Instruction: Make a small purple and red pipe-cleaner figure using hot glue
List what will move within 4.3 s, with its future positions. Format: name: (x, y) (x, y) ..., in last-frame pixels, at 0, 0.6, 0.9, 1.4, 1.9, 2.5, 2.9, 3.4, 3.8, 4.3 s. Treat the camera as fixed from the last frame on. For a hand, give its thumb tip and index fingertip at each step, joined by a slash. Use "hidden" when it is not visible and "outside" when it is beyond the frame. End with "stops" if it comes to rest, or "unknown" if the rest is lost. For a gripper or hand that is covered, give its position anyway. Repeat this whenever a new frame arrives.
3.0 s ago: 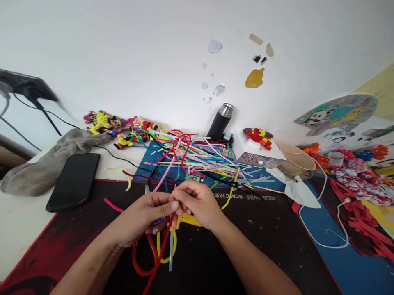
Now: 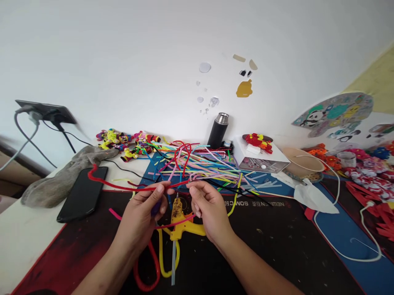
long red pipe cleaner: (132, 189) (130, 194) (131, 194) (136, 193) (139, 195) (109, 200) (112, 183) (130, 171) (134, 165) (138, 185)
left hand: (170, 185)/(171, 185) (176, 192)/(178, 190) (177, 193)/(178, 191) (179, 193)/(180, 193) (183, 195)/(183, 192) (179, 194)/(175, 198) (172, 192)/(170, 196) (174, 197)/(175, 198) (177, 199)/(178, 200) (174, 192)/(173, 192)
right hand: (191, 185)/(187, 188) (193, 183)/(193, 187) (193, 184)/(192, 187) (193, 185)/(192, 187) (195, 184)/(194, 188) (187, 192)/(188, 196) (183, 200)/(184, 206) (182, 210)/(179, 214) (180, 211)/(180, 217) (186, 195)/(184, 199)

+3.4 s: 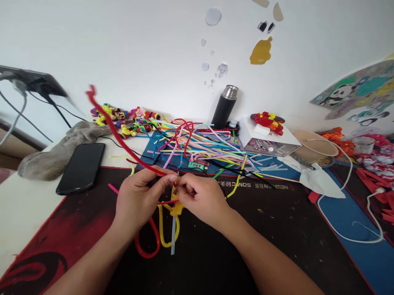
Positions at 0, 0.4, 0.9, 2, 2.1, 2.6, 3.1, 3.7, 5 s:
long red pipe cleaner: (123, 145) (127, 138) (132, 160) (111, 153) (113, 157) (138, 133) (139, 158) (130, 168) (175, 123)
left hand: (173, 175)/(175, 176) (177, 176)/(177, 178) (173, 169)/(172, 170) (176, 175)/(178, 176) (176, 175)/(179, 176) (180, 175)/(180, 177) (179, 169)/(175, 177) (182, 173)/(179, 177) (180, 178)/(178, 182)
right hand: (181, 188)/(179, 192) (180, 189)/(179, 195) (186, 173)/(184, 177) (186, 181)/(187, 185) (187, 182)/(187, 186) (186, 178)/(186, 182) (184, 175)/(183, 175) (185, 174)/(186, 176) (183, 186)/(183, 190)

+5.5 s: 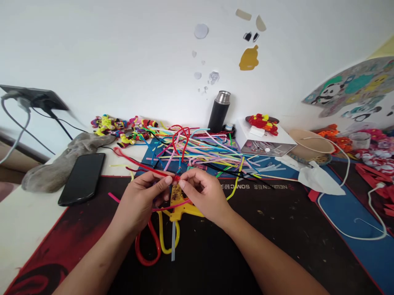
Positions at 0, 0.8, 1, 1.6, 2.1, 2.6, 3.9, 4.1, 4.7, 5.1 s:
long red pipe cleaner: (143, 166) (142, 174) (147, 166) (121, 152) (132, 147) (145, 168) (123, 164) (137, 152) (144, 168) (139, 176)

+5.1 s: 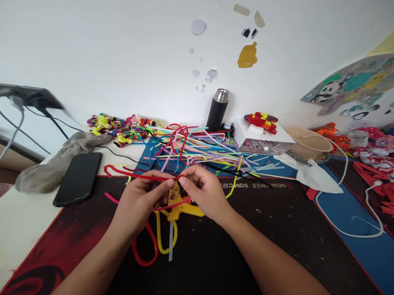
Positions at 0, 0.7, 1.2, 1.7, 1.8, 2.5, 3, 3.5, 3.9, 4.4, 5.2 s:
long red pipe cleaner: (135, 176) (126, 163) (135, 164) (139, 176) (138, 175) (120, 173) (132, 170) (134, 176) (126, 176) (117, 170) (139, 176)
right hand: (179, 179)/(181, 180) (178, 189)/(179, 191) (178, 184)/(179, 185) (177, 180)/(180, 181) (178, 180)/(180, 181) (180, 187)/(180, 190) (180, 183)/(181, 184) (179, 180)/(181, 180) (180, 182)/(181, 184) (180, 187)/(177, 189) (177, 182)/(179, 183)

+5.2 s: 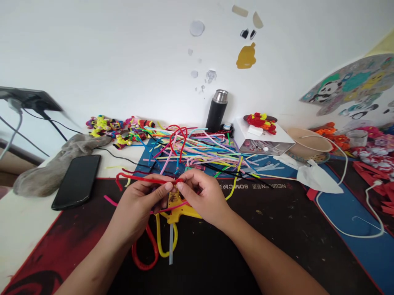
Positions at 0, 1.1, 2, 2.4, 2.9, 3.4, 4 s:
long red pipe cleaner: (139, 179) (128, 148) (129, 174) (128, 169) (136, 157) (133, 178) (125, 178)

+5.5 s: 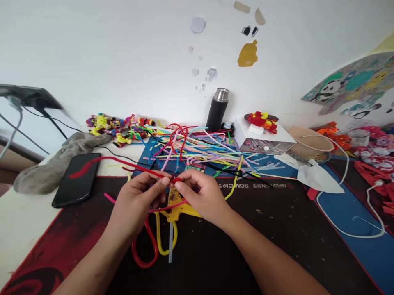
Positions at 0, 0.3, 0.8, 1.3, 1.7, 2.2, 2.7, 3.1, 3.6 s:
long red pipe cleaner: (123, 161) (129, 179) (118, 173) (112, 168) (113, 168) (119, 167) (125, 170) (120, 180) (108, 183)
left hand: (172, 177)/(169, 183) (173, 180)/(172, 180) (171, 180)/(170, 181) (168, 181)/(168, 181) (176, 185)/(175, 186) (174, 182)/(172, 181) (171, 177)/(167, 178) (176, 184)/(172, 184) (171, 180)/(170, 183)
right hand: (175, 184)/(176, 185) (178, 180)/(179, 182) (177, 185)/(178, 189) (177, 188)/(177, 193) (177, 192)/(177, 198) (177, 187)/(176, 191) (177, 182)/(177, 183) (178, 180)/(178, 182) (179, 183)/(180, 188)

